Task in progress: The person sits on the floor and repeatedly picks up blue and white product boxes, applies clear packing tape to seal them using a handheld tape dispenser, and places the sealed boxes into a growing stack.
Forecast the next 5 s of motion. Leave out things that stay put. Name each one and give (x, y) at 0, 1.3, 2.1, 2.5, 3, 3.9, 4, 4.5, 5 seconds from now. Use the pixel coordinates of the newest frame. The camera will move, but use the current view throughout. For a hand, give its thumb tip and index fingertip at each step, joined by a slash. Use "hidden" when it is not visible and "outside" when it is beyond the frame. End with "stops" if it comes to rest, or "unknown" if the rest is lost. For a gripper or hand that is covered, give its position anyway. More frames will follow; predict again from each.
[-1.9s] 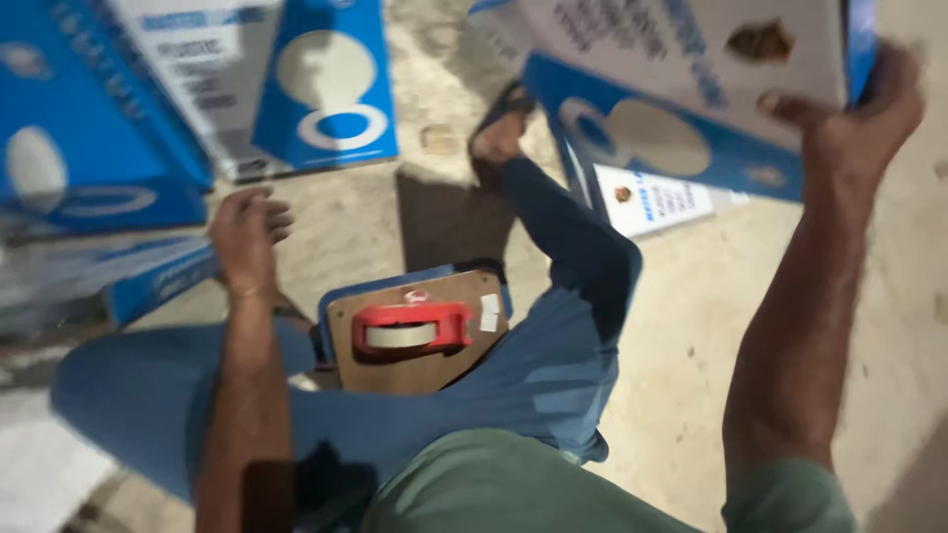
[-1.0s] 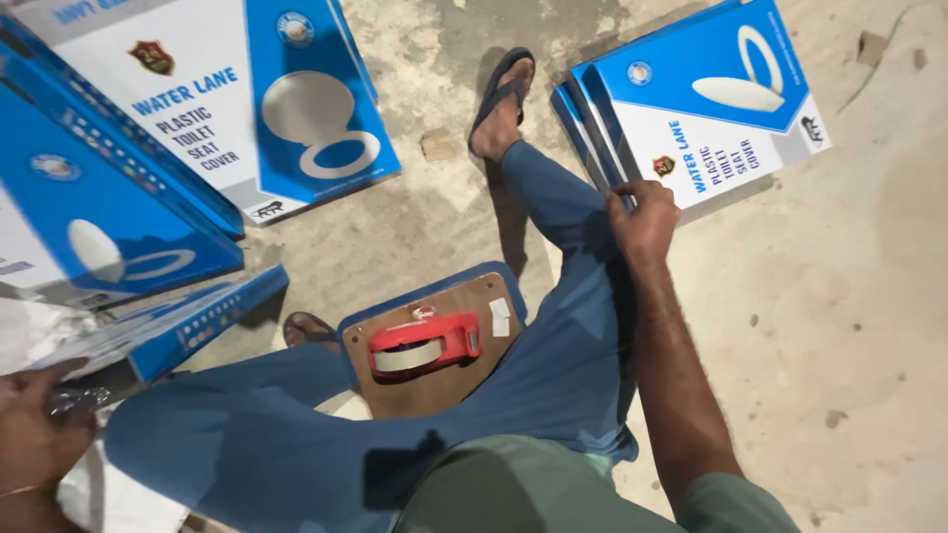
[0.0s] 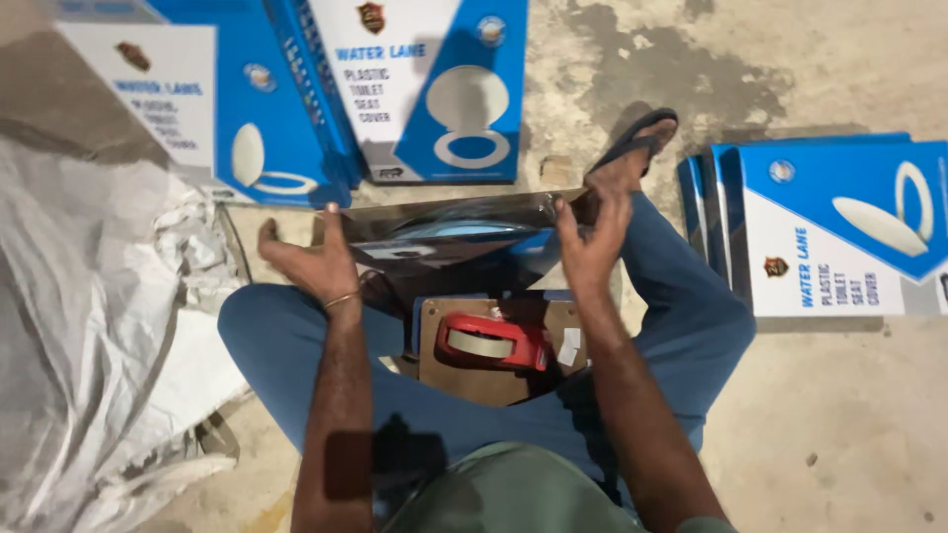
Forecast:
blue and white toilet seat box: (452, 244) (478, 243) (478, 240) (467, 254) (443, 222) (454, 227) (454, 221) (449, 226) (461, 227)
red tape dispenser: (493, 342) (493, 342) (493, 342) (493, 342) (484, 343) (507, 345) (499, 352) (482, 364) (482, 364)
left hand: (338, 203)/(284, 207) (367, 215)/(364, 215) (357, 207)/(371, 217) (506, 261)/(520, 209) (484, 215)/(473, 165) (489, 228)/(479, 173) (489, 228)/(479, 172) (486, 231)/(477, 176) (486, 230)/(485, 176)
right hand: (559, 202)/(600, 174) (589, 213)/(588, 201) (662, 165)/(621, 191) (593, 182)/(585, 193) (545, 360)/(546, 354) (543, 294)/(555, 292) (542, 305)/(553, 302) (535, 304)/(539, 300) (502, 203)/(512, 215)

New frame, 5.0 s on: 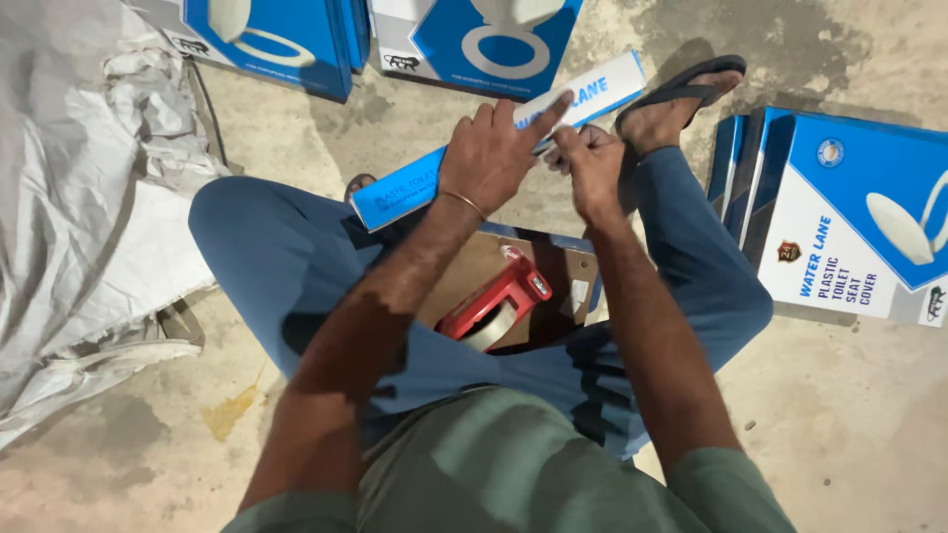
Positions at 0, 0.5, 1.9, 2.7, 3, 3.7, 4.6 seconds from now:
blue and white toilet seat box: (501, 144) (468, 115) (521, 96) (610, 127) outside (903, 211) (903, 211)
blue and white toilet seat box: (244, 41) (244, 41) (244, 41) (244, 41) (244, 41) (244, 41) outside
red tape dispenser: (493, 303) (489, 299) (488, 270) stops
left hand: (532, 155)/(557, 86) (514, 105)/(501, 29) (490, 167)/(461, 155) (347, 47)/(361, 46) (375, 59)/(384, 69) (454, 66)/(455, 60) (503, 31)/(517, 20)
right hand: (555, 126)/(561, 144) (535, 306)/(527, 269) (485, 162)/(513, 165) (636, 172)/(695, 130) outside (724, 198)/(719, 196) (658, 120)/(679, 103)

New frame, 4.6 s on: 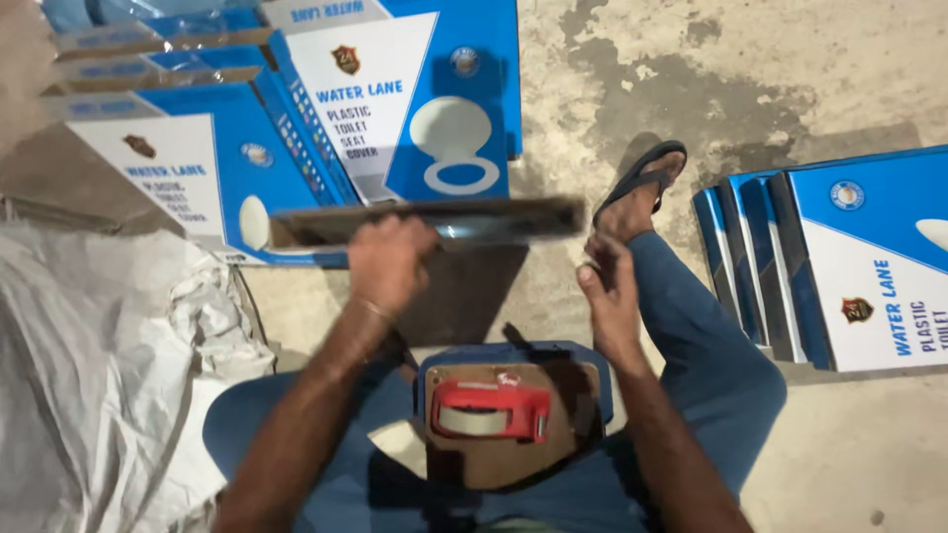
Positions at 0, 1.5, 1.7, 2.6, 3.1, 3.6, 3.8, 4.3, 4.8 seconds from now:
blue and white toilet seat box: (427, 252) (454, 299) (456, 303) (464, 318) (450, 328) (412, 328) (413, 318) (412, 328) (435, 309)
left hand: (420, 258)/(427, 249) (372, 279)/(346, 267) (374, 280)/(322, 264) (431, 302)/(421, 285) (486, 307)/(497, 261) (466, 292)/(449, 272) (464, 284)/(444, 270) (461, 297)/(446, 254) (452, 300)/(452, 252)
right hand: (585, 272)/(600, 248) (567, 257)/(576, 244) (570, 261)/(589, 239) (656, 206)/(618, 232) (564, 281)/(564, 278) (529, 449)/(527, 434) (558, 442)/(570, 437) (508, 301)/(523, 310) (492, 280)/(516, 289)

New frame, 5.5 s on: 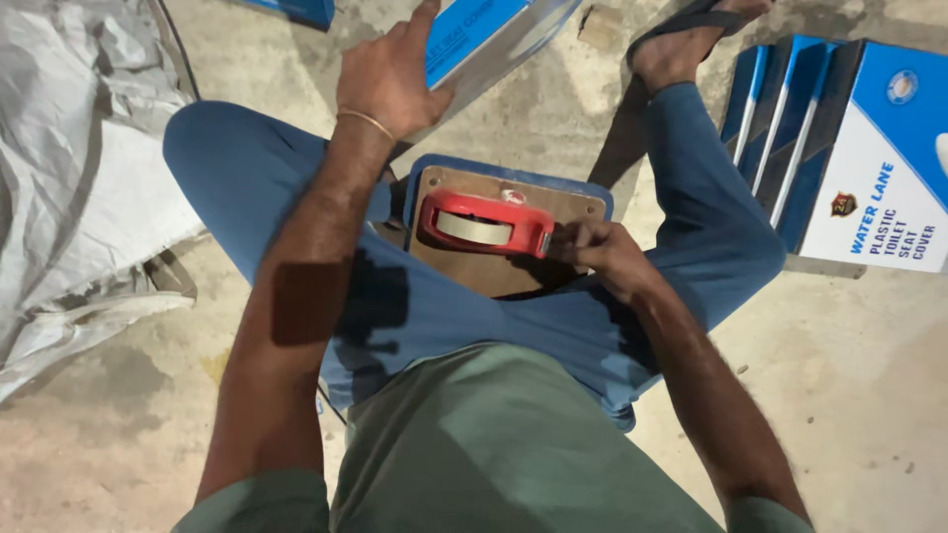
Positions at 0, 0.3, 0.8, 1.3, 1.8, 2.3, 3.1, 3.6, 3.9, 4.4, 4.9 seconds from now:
blue and white toilet seat box: (481, 41) (485, 36) (523, 10) (502, 53) (808, 100) outside outside stops
blue and white toilet seat box: outside outside outside outside outside outside outside outside outside (579, 109) (540, 93)
left hand: (443, 90)/outside (448, 91)/(428, 5) (449, 106)/(428, 16) (434, 58)/(426, 93) (421, 11)/(423, 8) (443, 28)/(443, 31) outside outside outside (534, 77)/(527, 47) (426, 30)/(406, 5)
right hand: (563, 258)/(576, 257) (573, 236)/(578, 234) (459, 76)/(468, 90) (457, 119)/(458, 62) (925, 173)/outside outside (664, 185)/(674, 187) (647, 174)/(654, 174) (645, 160)/(657, 153) (710, 132)/(746, 114) (700, 101)/(709, 89)

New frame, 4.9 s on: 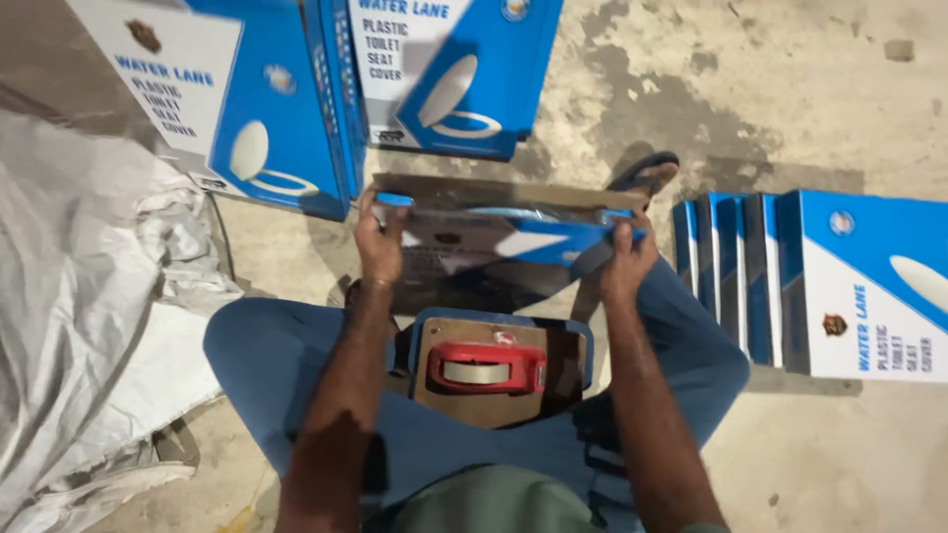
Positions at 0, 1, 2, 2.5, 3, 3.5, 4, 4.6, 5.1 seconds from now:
blue and white toilet seat box: (501, 240) (516, 263) (496, 277) (497, 272) (506, 264) (504, 249) (498, 263) (500, 276) (474, 257)
red tape dispenser: (486, 370) (486, 370) (486, 370) (486, 370) (486, 370) (486, 370) (486, 370) (486, 370) (500, 385)
left hand: (408, 207)/(392, 192) (483, 243)/(458, 219) (562, 305)/(573, 251) (560, 297)/(570, 246) (556, 282)/(571, 225) (537, 267)/(546, 213) (533, 280)/(542, 230) (537, 295)/(552, 246) (517, 263)/(527, 215)
right hand: (624, 227)/(630, 217) (661, 222)/(638, 238) (716, 379)/(688, 358) (805, 377)/(752, 341) (655, 346)/(641, 326) (536, 387)/(537, 377) (567, 387)/(573, 388) (551, 273)/(550, 288) (555, 383)/(549, 366)

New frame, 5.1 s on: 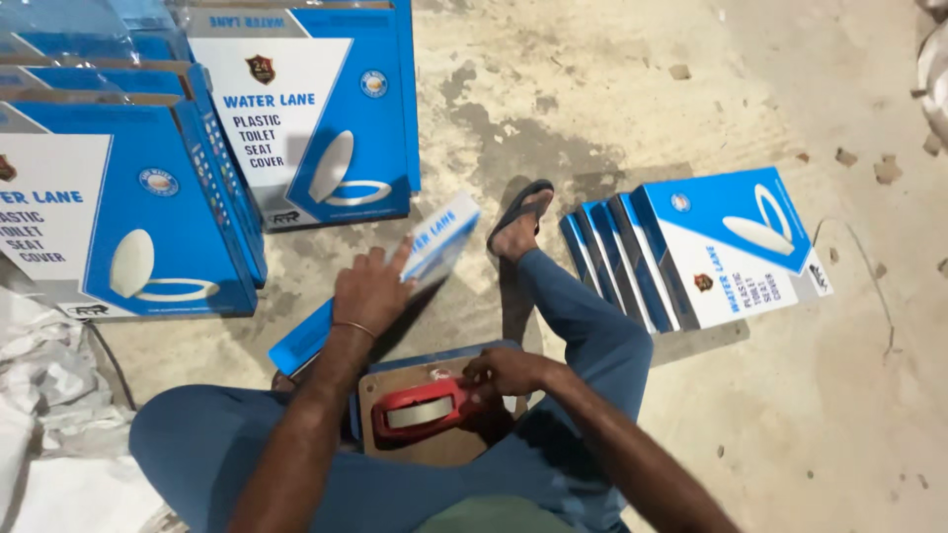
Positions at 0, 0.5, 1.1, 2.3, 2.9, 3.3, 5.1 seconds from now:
blue and white toilet seat box: (378, 289) (395, 245) (398, 245) (432, 262) (811, 158) outside (764, 234)
blue and white toilet seat box: (304, 130) (304, 130) (304, 130) (304, 130) (304, 130) (304, 130) (342, 91)
left hand: (413, 284)/(412, 236) (381, 284)/(368, 228) (386, 297)/(345, 233) (273, 216)/(277, 211) (287, 246)/(289, 244) (308, 244)/(308, 241) (262, 77)/(259, 73)
right hand: (478, 392)/(471, 377) (508, 372)/(513, 366) (391, 288)/(403, 297) (525, 294)/(558, 252) (874, 224)/(942, 191) (898, 195)/outside (672, 253)/(716, 218)

